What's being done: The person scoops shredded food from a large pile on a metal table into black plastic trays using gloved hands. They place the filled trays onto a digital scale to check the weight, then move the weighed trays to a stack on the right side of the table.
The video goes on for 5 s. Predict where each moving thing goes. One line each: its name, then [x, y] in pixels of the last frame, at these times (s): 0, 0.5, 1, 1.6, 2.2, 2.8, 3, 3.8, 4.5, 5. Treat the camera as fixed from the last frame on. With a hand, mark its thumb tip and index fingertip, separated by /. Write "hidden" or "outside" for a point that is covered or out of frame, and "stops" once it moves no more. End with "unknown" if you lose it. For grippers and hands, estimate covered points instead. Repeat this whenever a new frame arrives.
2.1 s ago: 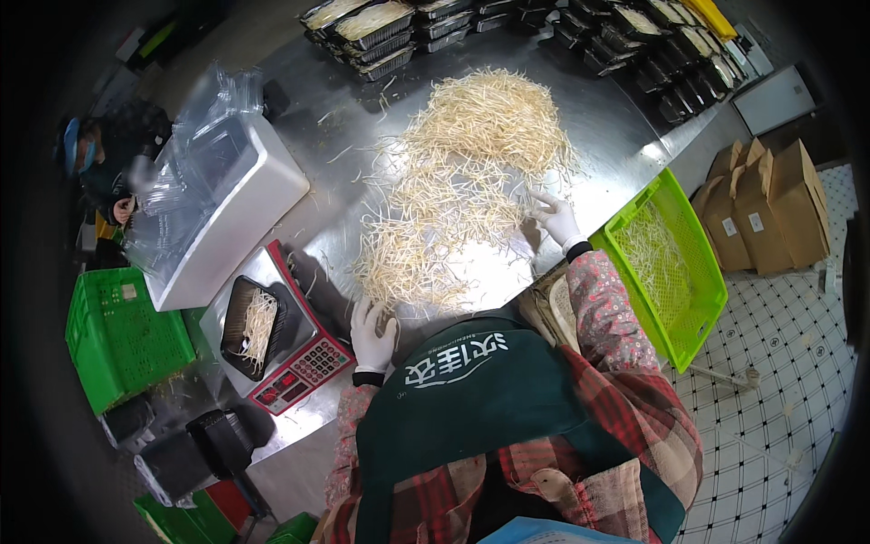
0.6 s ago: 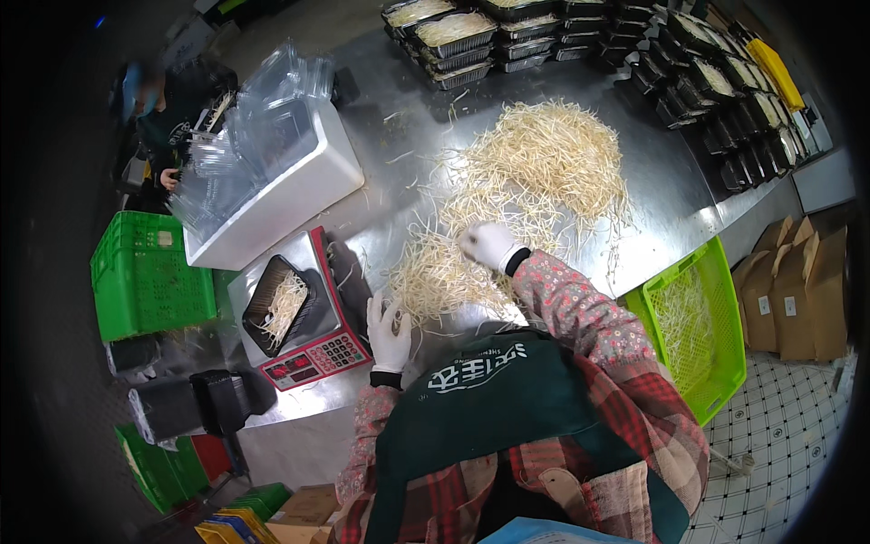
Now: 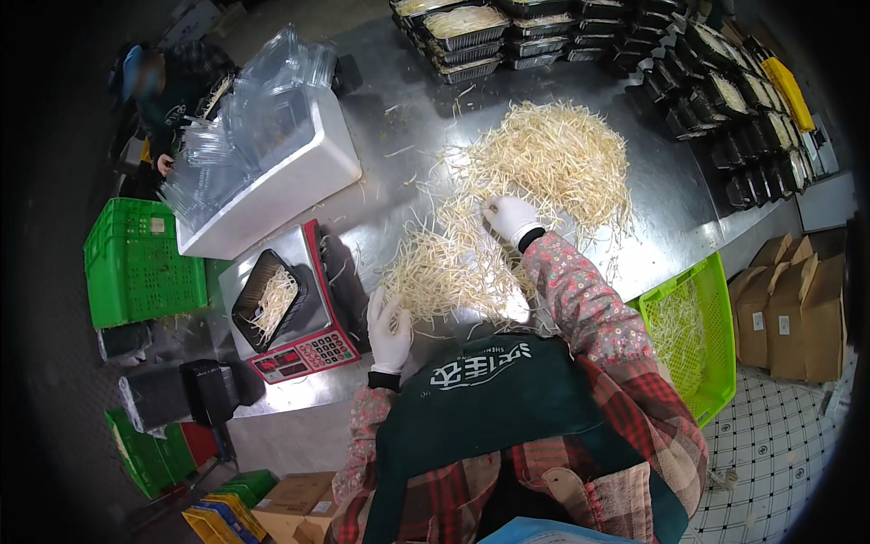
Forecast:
small loose pile of bean sprouts: [446, 265] [448, 264] [489, 259] [458, 269] [445, 274] [452, 265] stops
left hand: [405, 314]/[400, 298] [408, 316]/[402, 298] [461, 248]/[461, 209] [407, 300]/[412, 289] [385, 312]/[379, 293] [421, 307]/[419, 284] [417, 308]/[416, 285] [417, 276]/[411, 250] [401, 283]/[396, 264] [398, 281]/[387, 259]
right hand: [487, 213]/[489, 211] [501, 222]/[507, 221] [570, 276]/[573, 267] [529, 282]/[528, 254] [531, 235]/[534, 215] [476, 241]/[475, 230] [471, 197]/[477, 177] [478, 230]/[476, 217] [448, 220]/[459, 212] [544, 258]/[543, 256]

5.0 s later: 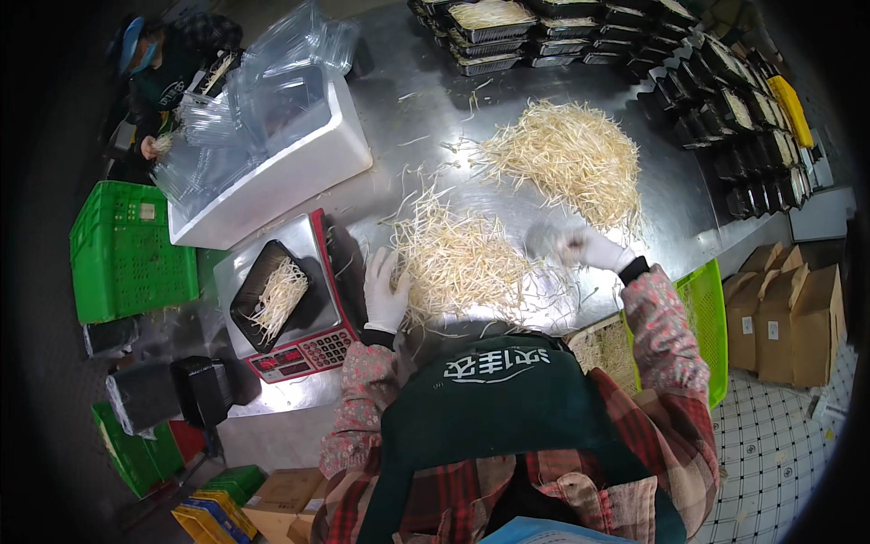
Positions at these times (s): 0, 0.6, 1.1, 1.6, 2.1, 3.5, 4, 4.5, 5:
left hand: [407, 276]/[396, 254] [435, 267]/[427, 245] [407, 283]/[396, 260] [432, 265]/[424, 242] [403, 296]/[395, 275] [436, 325]/[435, 297] [414, 280]/[398, 252] [430, 309]/[427, 286] [432, 318]/[428, 290]
right hand: [559, 258]/[557, 256] [477, 220]/[478, 211] [547, 254]/[553, 254] [479, 215]/[483, 217] [484, 206]/[487, 204] [511, 243]/[507, 220] [497, 277]/[501, 268] [452, 252]/[449, 246] [448, 251]/[450, 245]

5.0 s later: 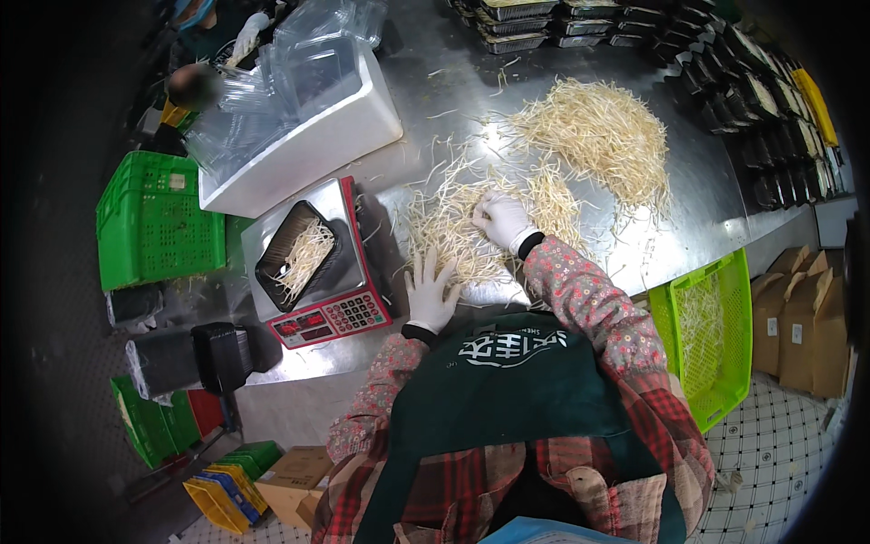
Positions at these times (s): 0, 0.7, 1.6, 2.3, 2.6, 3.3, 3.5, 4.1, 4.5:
small loose pile of bean sprouts: [478, 226] [477, 226] [483, 196] [482, 208] [480, 213] [475, 174] [474, 170] [466, 198] [469, 200]
left hand: [458, 289]/[455, 260] [455, 308]/[432, 268] [459, 194]/[461, 166] [442, 218]/[438, 182] [468, 194]/[449, 165] [462, 186]/[455, 141] [450, 176]/[438, 128] [436, 214]/[419, 174] [469, 261]/[445, 201]
right hand: [476, 221]/[478, 216] [551, 237]/[553, 235] [498, 196]/[491, 177] [518, 191]/[509, 166] [475, 184]/[481, 157] [492, 180]/[479, 147] [500, 162]/[485, 128] [501, 211]/[494, 173] [500, 242]/[494, 179]

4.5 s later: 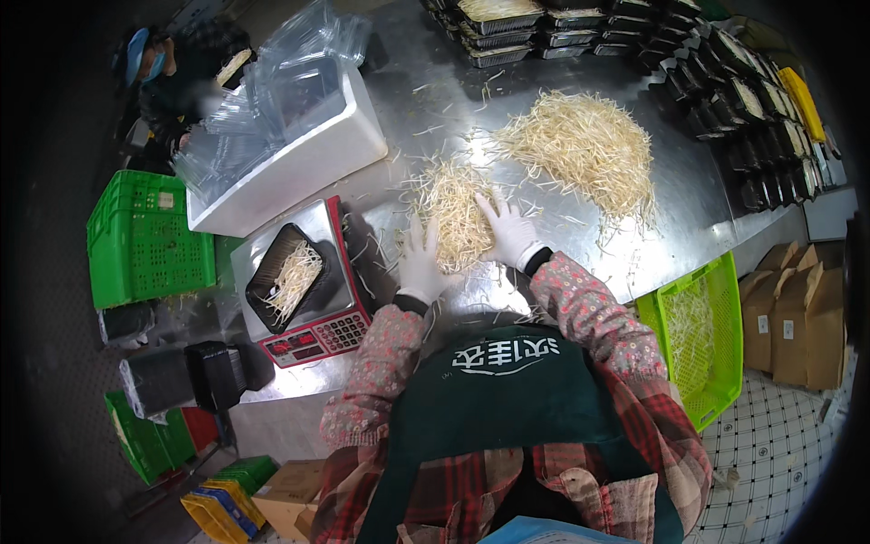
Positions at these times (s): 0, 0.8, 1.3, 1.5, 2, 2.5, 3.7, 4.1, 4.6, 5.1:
small loose pile of bean sprouts: [455, 218] [471, 231] [470, 229] [469, 224] [463, 227] [465, 228] [460, 207] [459, 214] [446, 215] [455, 217]
left hand: [457, 278]/[432, 219] [452, 309]/[441, 269] [467, 298]/[464, 243] [478, 288]/[480, 251] [470, 296]/[474, 268] [470, 298]/[470, 271] [414, 219]/[411, 203] [487, 306]/[492, 276] [463, 305]/[460, 284] [449, 313]/[442, 284]
right hand: [487, 258]/[481, 196] [535, 238]/[534, 193] [512, 246]/[510, 224] [508, 256]/[511, 247] [497, 246]/[491, 238] [503, 240]/[504, 237] [517, 207]/[518, 189] [535, 246]/[533, 227] [474, 241]/[485, 233] [570, 231]/[571, 236]

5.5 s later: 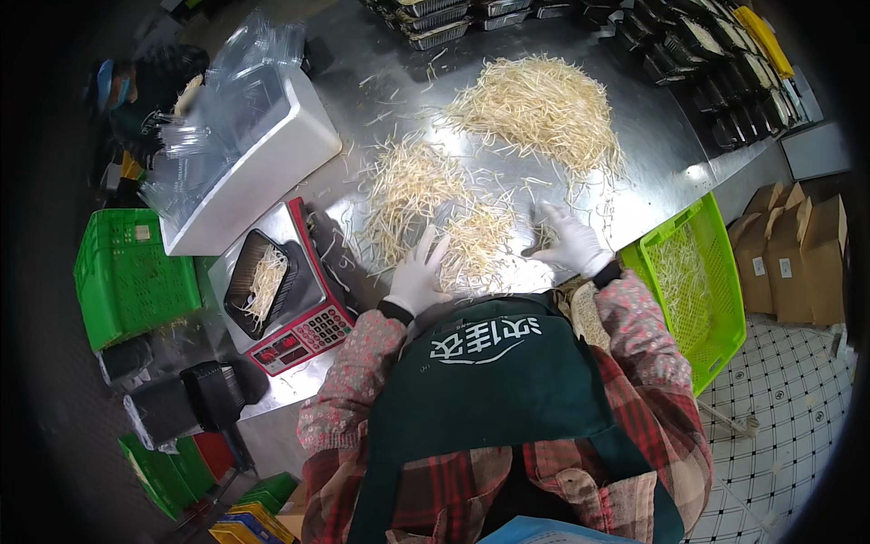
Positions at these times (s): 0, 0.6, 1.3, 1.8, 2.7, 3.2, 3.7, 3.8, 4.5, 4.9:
small loose pile of bean sprouts: [421, 197] [421, 197] [421, 197] [421, 197] [421, 197] [421, 197] [417, 187] [408, 181] [408, 191] [405, 180]
handful of bean sprouts: [480, 245] [487, 217] [468, 231] [481, 203] [254, 292] [265, 276] stops
left hand: [448, 292]/[448, 236] [430, 256]/[432, 240] [424, 273]/[415, 255] [425, 287]/[421, 270] [404, 316]/[396, 297] [432, 311]/[397, 268] [420, 234]/[403, 208] [405, 224]/[393, 201] [427, 274]/[396, 231] [395, 191]/[392, 170]
right hand: [539, 259]/[543, 207] [529, 205]/[535, 195] [484, 255]/[487, 198] [496, 205]/[491, 204] [273, 265]/[251, 253] [486, 197]/[498, 162] [451, 232]/[445, 208] [436, 218]/[428, 196] [470, 248]/[441, 211] [421, 183]/[410, 161]

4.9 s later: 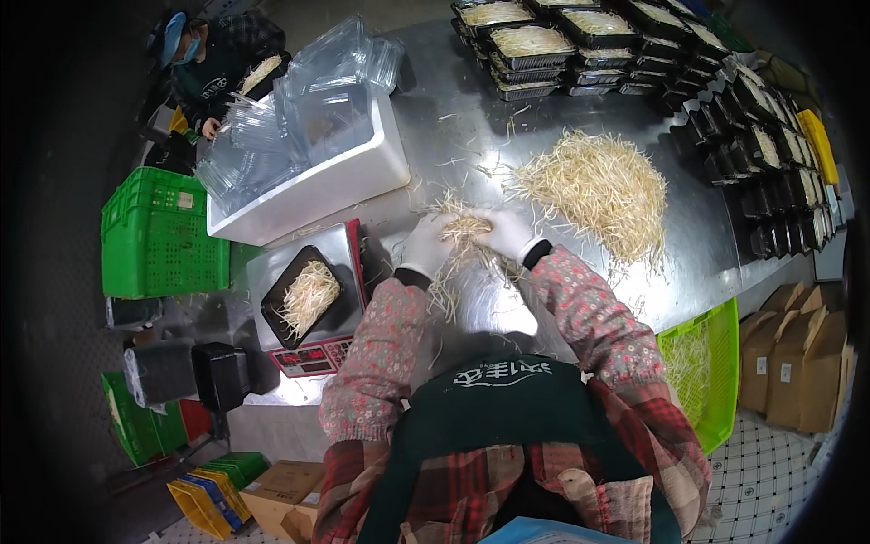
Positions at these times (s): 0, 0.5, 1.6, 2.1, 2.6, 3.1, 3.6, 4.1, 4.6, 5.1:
small loose pile of bean sprouts: [465, 238] [471, 263] [483, 276] [505, 282] [503, 274] [492, 274] [505, 285] [501, 282] [494, 281] [480, 276]
left hand: [449, 241]/[452, 220] [432, 311]/[434, 295] [441, 313]/[444, 296] [477, 328]/[477, 289] [480, 313]/[481, 280] [444, 296]/[435, 277] [506, 338]/[508, 286] [486, 319]/[495, 305] [469, 327]/[469, 304] [451, 342]/[450, 323]
right hand: [476, 240]/[470, 215] [553, 270]/[551, 250] [562, 285]/[568, 272] [563, 290]/[573, 258] [527, 319]/[532, 279] [538, 303]/[541, 275] [541, 327]/[548, 278] [563, 294]/[569, 285] [522, 325]/[537, 277] [536, 288]/[528, 276]

